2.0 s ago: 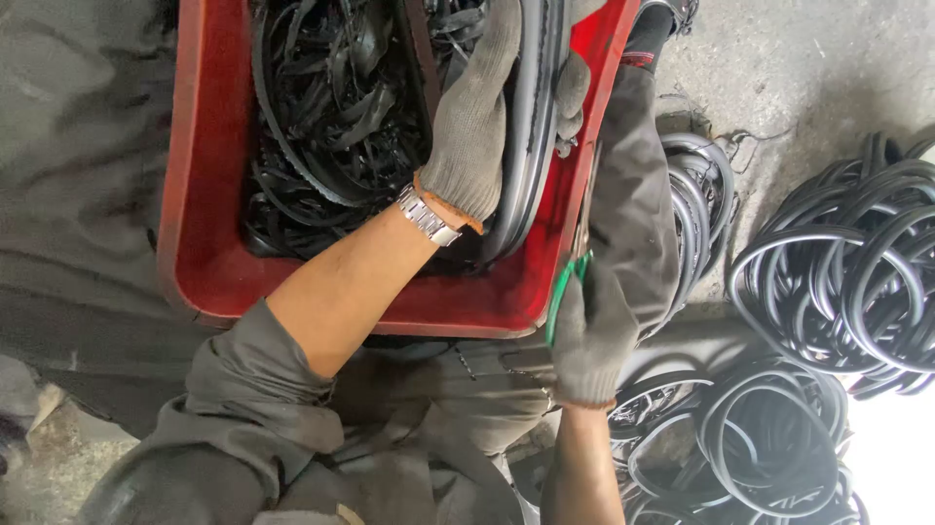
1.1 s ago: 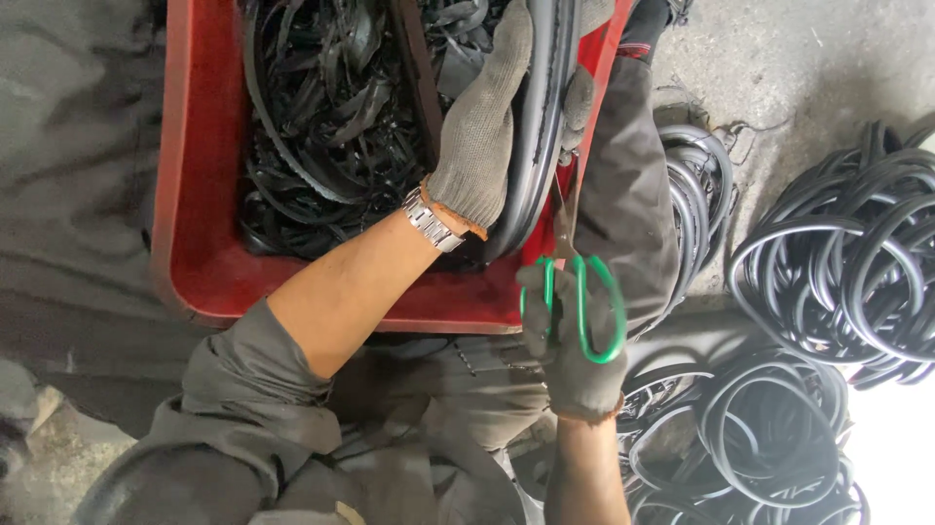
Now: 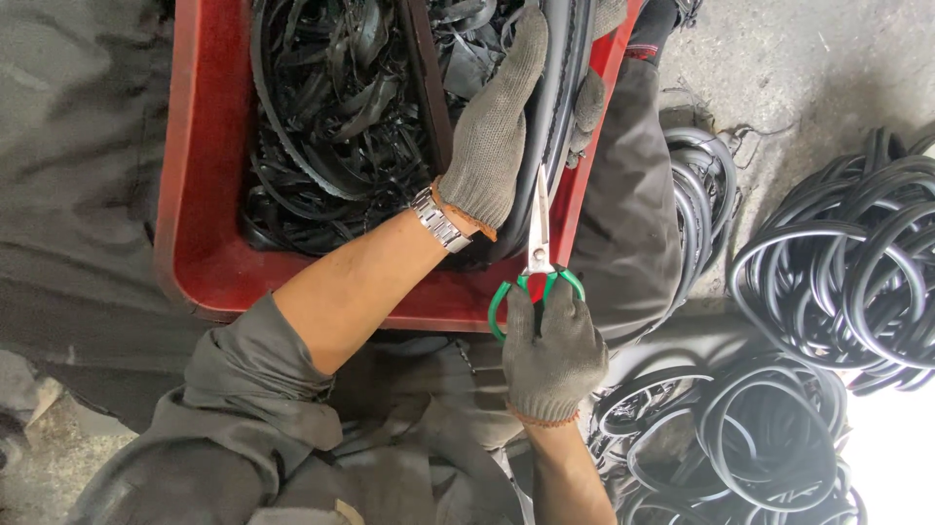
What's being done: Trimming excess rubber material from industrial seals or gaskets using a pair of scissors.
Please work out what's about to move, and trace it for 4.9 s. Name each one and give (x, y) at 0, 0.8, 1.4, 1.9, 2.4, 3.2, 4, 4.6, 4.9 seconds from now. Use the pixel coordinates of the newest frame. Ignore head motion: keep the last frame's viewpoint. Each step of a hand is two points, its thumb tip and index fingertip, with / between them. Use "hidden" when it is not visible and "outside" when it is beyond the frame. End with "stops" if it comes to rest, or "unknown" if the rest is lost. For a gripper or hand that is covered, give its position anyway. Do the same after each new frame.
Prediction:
green-handled scissors: (539, 262) (543, 246) (548, 234) (569, 196) (617, 240) (583, 216) (616, 254) (540, 324) (544, 312)
black rubber seal ring: (523, 111) (526, 108) (531, 105) (552, 98) (552, 113) (554, 115) (539, 128) (534, 154) (533, 155)
left hand: (528, 34)/(596, 84) (532, 30)/(610, 23) (531, 43)/(594, 83) (550, 72)/(635, 70) (556, 81)/(632, 86) (564, 101)/(630, 98) outside/(605, 73) (544, 66)/(593, 127) (542, 65)/(592, 127)
right hand: (515, 290)/(557, 275) (516, 273)/(554, 264) (521, 262)/(557, 262) (541, 225)/(576, 216) (603, 265)/(614, 245) (556, 248)/(596, 231) (613, 284)/(613, 265) (527, 355)/(555, 329) (527, 338)/(556, 323)

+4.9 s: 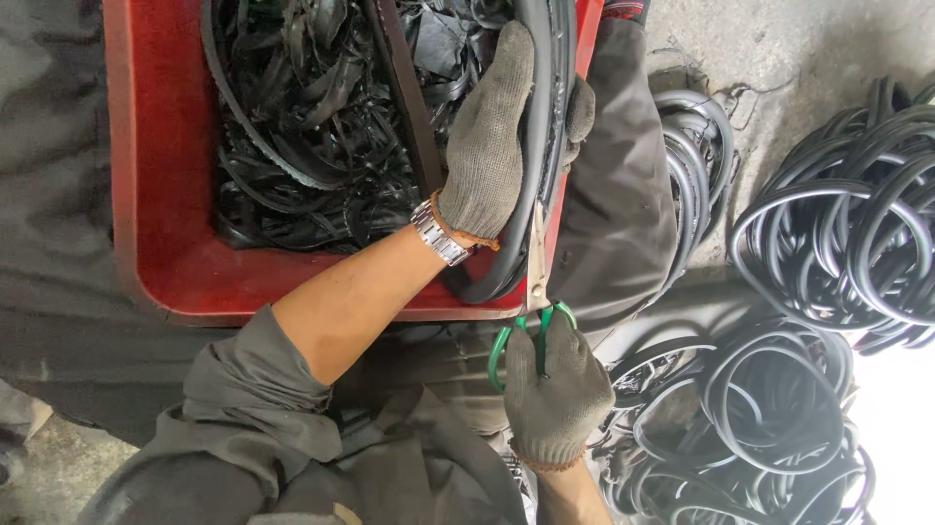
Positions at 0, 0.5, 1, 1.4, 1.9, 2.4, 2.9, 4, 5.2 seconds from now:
green-handled scissors: (536, 298) (545, 277) (533, 290) (549, 246) (561, 265) (553, 242) (541, 259) (525, 271) (543, 248)
black rubber seal ring: (511, 131) (518, 128) (511, 126) (515, 125) (517, 125) (510, 126) (508, 127) (521, 68) (514, 92)
left hand: (513, 29)/(575, 97) (521, 52)/(580, 116) (512, 42)/(574, 114) (509, 50)/(571, 104) (515, 53)/(575, 101) (503, 55)/(566, 95) (504, 56)/(565, 110) outside/(598, 52) outside/(578, 78)
right hand: (520, 326)/(549, 309) (523, 304)/(557, 297) (516, 320)/(542, 296) (523, 277)/(560, 272) (552, 298)/(569, 278) (532, 273)/(558, 269) (520, 288)/(552, 296) (503, 296)/(529, 289) (529, 275)/(547, 248)

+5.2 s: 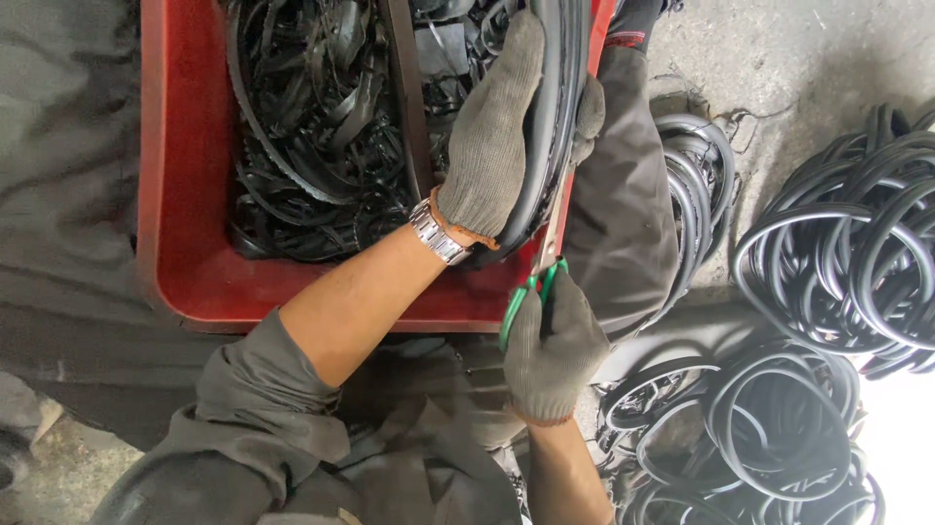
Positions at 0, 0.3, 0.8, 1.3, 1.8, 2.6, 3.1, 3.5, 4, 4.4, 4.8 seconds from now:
green-handled scissors: (546, 262) (532, 280) (534, 260) (559, 260) (549, 253) (553, 269) (558, 268) (544, 297) (523, 285) (518, 285) (524, 276)
black rubber seal ring: (520, 114) (517, 112) (516, 114) (526, 110) (528, 108) (523, 118) (527, 120) (528, 112) (506, 109) stops
left hand: (522, 18)/(581, 101) (517, 24)/(573, 108) (517, 44)/(570, 90) (529, 72)/(580, 106) (531, 76)/(582, 115) (526, 97)/(603, 90) (516, 88)/(611, 95) outside/(560, 10) outside/(575, 68) outside/(561, 59) (489, 14)/(565, 62)
right hand: (531, 289)/(550, 263) (515, 309)/(540, 294) (511, 285)/(543, 285) (550, 291)/(564, 258) (524, 282)/(558, 273) (527, 301)/(566, 287) (547, 295)/(560, 271) (536, 326)/(545, 293) (508, 310)/(532, 296) (498, 311)/(535, 293) (505, 297)/(541, 288)

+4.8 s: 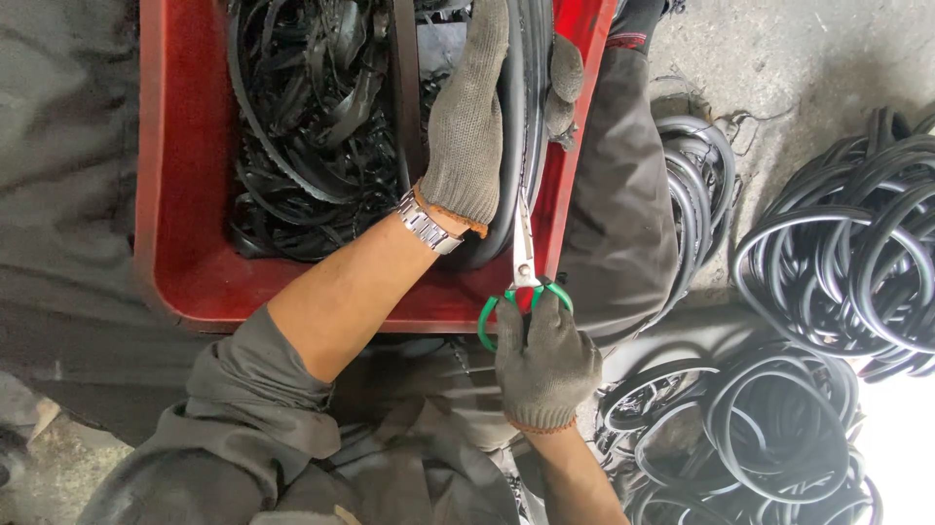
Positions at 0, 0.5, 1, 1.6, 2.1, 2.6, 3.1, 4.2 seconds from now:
green-handled scissors: (524, 276) (535, 252) (579, 267) (526, 256) (534, 254) (537, 277) (538, 254) (534, 274)
black rubber seal ring: (500, 114) (503, 116) (507, 115) (504, 117) (507, 118) (501, 123) (508, 127) (497, 138)
left hand: (487, 14)/(563, 61) (501, 31)/(568, 93) (499, 33)/(565, 92) (491, 41)/(554, 93) (509, 30)/(559, 110) (479, 44)/(572, 66) (499, 54)/(566, 73) (473, 56)/(552, 89)
right hand: (505, 296)/(541, 287) (513, 280)/(547, 279) (572, 300)/(580, 276) (495, 286)/(538, 281) (514, 282)/(543, 276) (520, 309)/(551, 276) (508, 288)/(552, 281) (509, 302)/(547, 290)

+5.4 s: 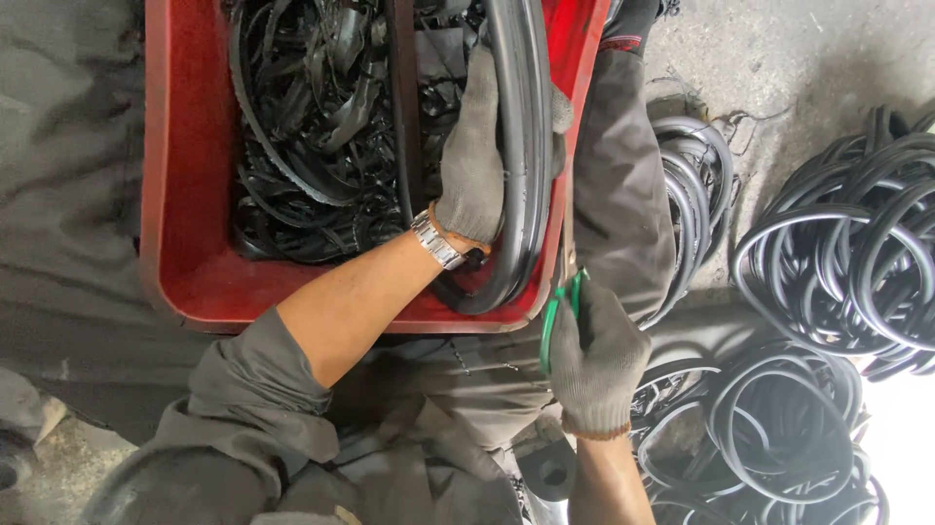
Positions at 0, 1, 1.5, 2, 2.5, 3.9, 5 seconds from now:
green-handled scissors: (568, 274) (546, 289) (542, 280) (539, 271) (528, 255) (524, 250) (527, 241)
black rubber seal ring: (500, 141) (490, 143) (486, 141) (490, 139) (482, 137) (496, 97) (470, 70)
left hand: (473, 64)/(553, 111) (465, 38)/(559, 44) (465, 33)/(555, 45) (469, 44)/(549, 68) (456, 41)/(546, 48) outside/(564, 52) (447, 10)/outside
right hand: (568, 297)/(575, 284) (530, 329)/(576, 307) (523, 320)/(574, 300) (519, 307)/(566, 300) (515, 302)/(536, 285) (502, 282)/(543, 258) (519, 269)/(537, 242)

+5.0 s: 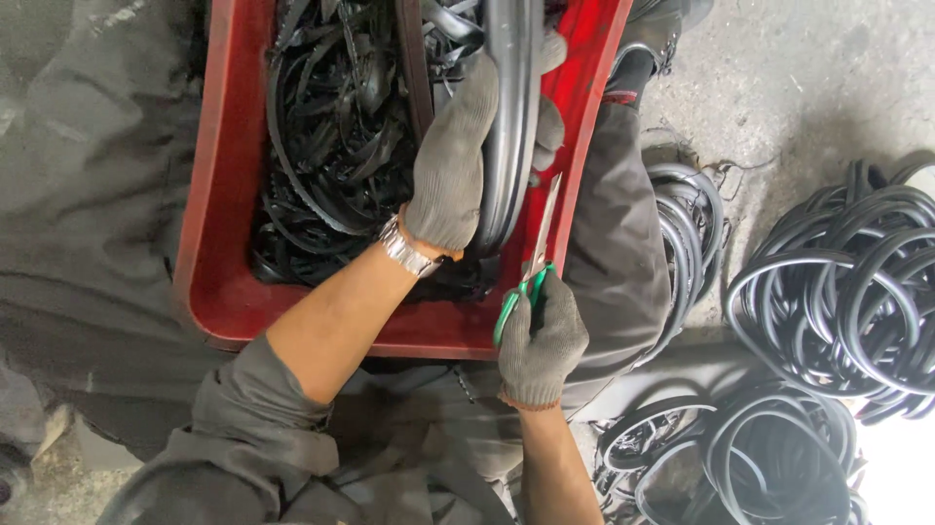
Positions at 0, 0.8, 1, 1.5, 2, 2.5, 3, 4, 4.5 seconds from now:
green-handled scissors: (535, 268) (454, 260) (454, 257) (485, 199) (513, 190) (526, 222) (484, 261) (500, 176) (518, 163)
black rubber seal ring: (489, 114) (422, 114) (422, 112) (448, 104) (475, 93) (542, 45) (477, 94) (454, 99) (434, 98)
left hand: (474, 65)/(554, 55) (394, 88)/(407, 36) (396, 93)/(401, 34) (434, 160)/(429, 96) (476, 24)/outside outside (484, 111)/(461, 37) (457, 142)/(459, 93) outside
right hand: (527, 294)/(544, 270) (443, 292)/(467, 267) (443, 291)/(466, 269) (483, 232)/(496, 210) (516, 218)/(501, 210) (520, 249)/(513, 232) (479, 293)/(482, 271) (496, 211)/(501, 197) (522, 191)/(507, 186)

